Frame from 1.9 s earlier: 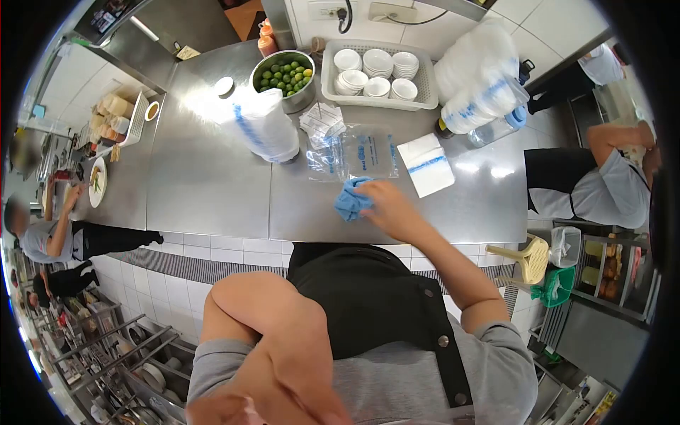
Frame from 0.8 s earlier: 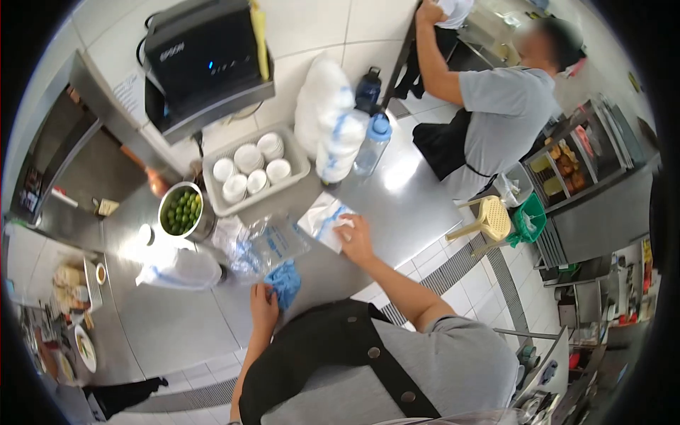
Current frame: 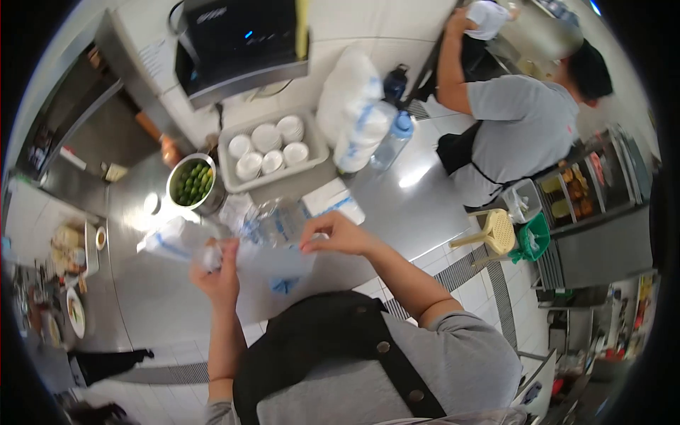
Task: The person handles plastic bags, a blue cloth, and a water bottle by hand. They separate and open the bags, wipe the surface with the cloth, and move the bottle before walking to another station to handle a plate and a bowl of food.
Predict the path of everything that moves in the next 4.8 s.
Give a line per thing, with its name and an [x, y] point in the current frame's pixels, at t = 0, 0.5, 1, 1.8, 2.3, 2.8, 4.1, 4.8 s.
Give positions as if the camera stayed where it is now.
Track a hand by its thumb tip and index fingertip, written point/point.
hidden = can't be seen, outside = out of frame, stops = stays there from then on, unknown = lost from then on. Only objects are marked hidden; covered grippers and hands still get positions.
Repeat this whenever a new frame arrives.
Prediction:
clear plastic bag with blue print: [266, 258] [221, 248] [215, 249] [248, 263] [218, 254] [264, 277] [166, 274] [202, 251]
left hand: [230, 241]/[230, 241] [171, 248]/[172, 244] [163, 262]/[171, 265] [237, 243]/[229, 235] [175, 265]/[178, 262] [257, 290]/[260, 279] [141, 250]/[143, 251] [169, 237]/[173, 234]
right hand: [311, 255]/[294, 227] [274, 239]/[268, 233] [273, 229]/[271, 223] [234, 244]/[220, 213] [258, 222]/[252, 223] [275, 279]/[277, 274] [165, 225]/[168, 224] [214, 211]/[212, 212]

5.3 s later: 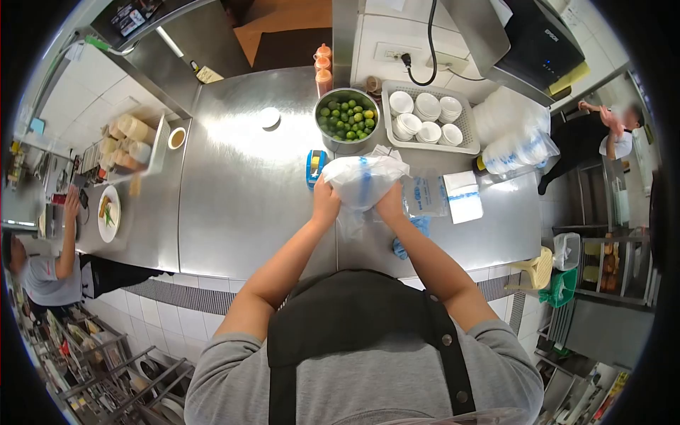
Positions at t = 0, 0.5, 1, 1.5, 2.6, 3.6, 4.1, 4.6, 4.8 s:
clear plastic bag with blue print: hidden hidden hidden [350, 242] [406, 224] [411, 259] [401, 261] [380, 211] [371, 203]
left hand: [340, 179]/[343, 172] [343, 176]/[341, 169] [356, 187]/[335, 161] [285, 217]/[303, 216] [358, 227]/[359, 222] [396, 250]/[380, 251] [366, 225]/[366, 239] [348, 161]/[346, 165] [337, 163]/[339, 166]
right hand: [370, 182]/[370, 171] [375, 181]/[370, 172] [361, 198]/[378, 166] [403, 250]/[407, 235] [435, 216]/[433, 214] [406, 231]/[407, 229] [408, 226]/[414, 229] [401, 158]/[404, 161] [389, 158]/[388, 162]

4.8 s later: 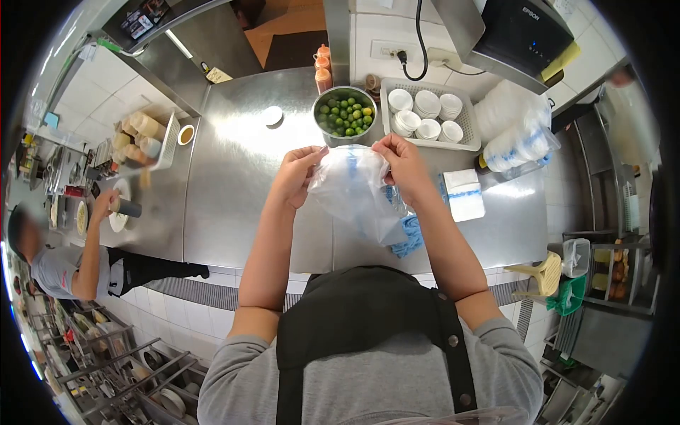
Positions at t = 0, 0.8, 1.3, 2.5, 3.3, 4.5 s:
clear plastic bag with blue print: [354, 191] [356, 177] [362, 182] [357, 157] stops
clear plastic bag with blue print: hidden hidden hidden [411, 209] [431, 194] [395, 224]
bottle covered with plastic bags: [352, 175] [352, 175] [366, 187] [357, 163] stops
left hand: [326, 155]/[328, 158] [339, 176]/[342, 172] [349, 196]/[325, 179] [406, 239]/[402, 206] [414, 235]/[419, 190] [394, 234]/[395, 222]
right hand: [376, 149]/[376, 154] [369, 171]/[364, 166] [387, 209]/[387, 188] [425, 199]/[422, 194] [451, 184]/[448, 185] [419, 201]/[418, 202]

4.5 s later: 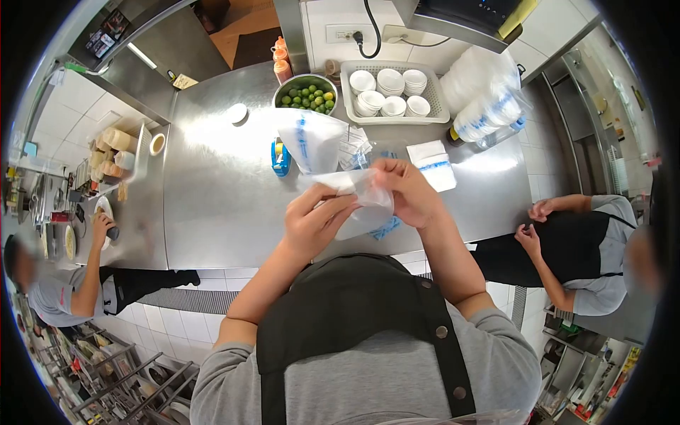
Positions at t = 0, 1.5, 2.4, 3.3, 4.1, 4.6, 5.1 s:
clear plastic bag with blue print: [354, 202] [369, 183] [325, 218] [320, 156] [321, 165] [315, 148] [315, 148]
clear plastic bag with blue print: hidden hidden hidden hidden hidden [345, 213] [362, 204]
left hand: [355, 212]/[353, 199] [352, 192]/[350, 184] [303, 202]/[309, 200] [300, 145]/[303, 140] [305, 177]/[307, 177] [326, 194]/[322, 188] [354, 202]/[346, 184]
right hand: [377, 175]/[377, 177] [413, 162]/[403, 151] [363, 183]/[360, 171] [341, 144]/[339, 138] [339, 151]/[337, 148] [341, 189]/[339, 188] [362, 191]/[371, 186]

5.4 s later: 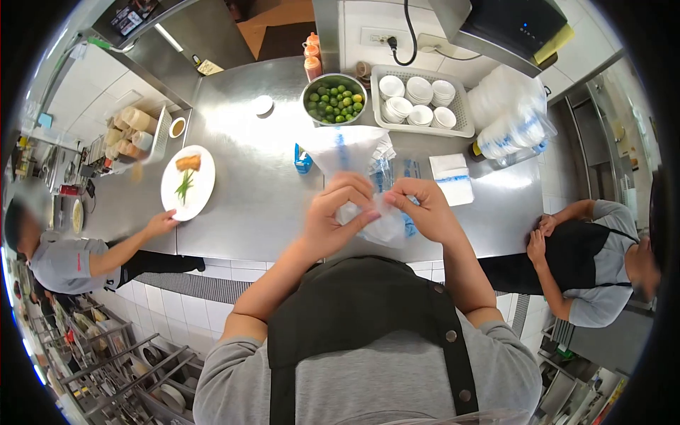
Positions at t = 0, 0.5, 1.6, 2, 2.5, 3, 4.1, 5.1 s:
clear plastic bag with blue print: [380, 221] [372, 238] [366, 223] [347, 221] [308, 211] [320, 221] [319, 224] [325, 188]
small white bowl: [262, 105] [262, 105] [263, 106] [271, 111] [279, 122] [286, 123] stops
white plate of food: [188, 183] [188, 183] [188, 183] [188, 183] [188, 183] [188, 183] [193, 120] [229, 113]
left hand: [377, 218]/[364, 216] [370, 225]/[359, 223] [267, 129]/[264, 124] [271, 121]/[274, 117] [274, 135]/[277, 128] [261, 163]/[258, 158] [215, 140]/[196, 142] [315, 133]/[313, 133]
right hand: [388, 199]/[391, 203] [394, 198]/[400, 194] [387, 201]/[399, 203] [369, 201]/[379, 205] [326, 194]/[340, 198] [335, 205]/[345, 208] [327, 208]/[334, 209] [368, 128]/[374, 133]

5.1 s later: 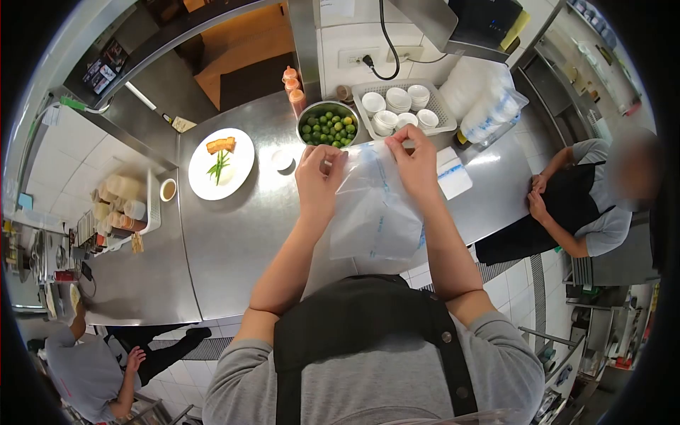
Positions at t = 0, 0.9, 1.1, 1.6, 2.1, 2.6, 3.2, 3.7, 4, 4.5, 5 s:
blue cloth: hidden [420, 222] [420, 222] [420, 222] [420, 222] [420, 222] [420, 222] [420, 222] [420, 222] [420, 222] [405, 224]
clear plastic bag with blue print: [372, 204] [378, 175] [377, 171] [371, 170] [371, 170] [371, 170] [371, 170] [368, 168] [358, 164] [343, 174] [347, 179]
bottle covered with plastic bags: [363, 176] [363, 176] [363, 176] [363, 176] [363, 176] [363, 176] [363, 176] [365, 173] [358, 170] [345, 180] [349, 185]
paper order slip: hidden hidden hidden [40, 126] [50, 114] [47, 119] [354, 234] [450, 192] [430, 156] [384, 162] [378, 154]
left hand: [344, 156]/[341, 156] [346, 177]/[345, 177] [348, 175]/[346, 177] [176, 114]/[161, 117] [63, 113]/[59, 109] [61, 120]/[58, 123] [344, 249]/[331, 230] [373, 208]/[347, 175] [385, 199]/[363, 175] [369, 205]/[352, 187] [368, 206]/[355, 186]
right hand: [390, 141]/[396, 144] [381, 177]/[378, 171] [379, 174]/[375, 171] [431, 179]/[428, 181] [470, 196]/[471, 200] [461, 179]/[464, 174] [360, 249]/[365, 229] [441, 193]/[449, 179] [412, 159]/[414, 150] [372, 171]/[379, 159] [403, 235]/[409, 225]

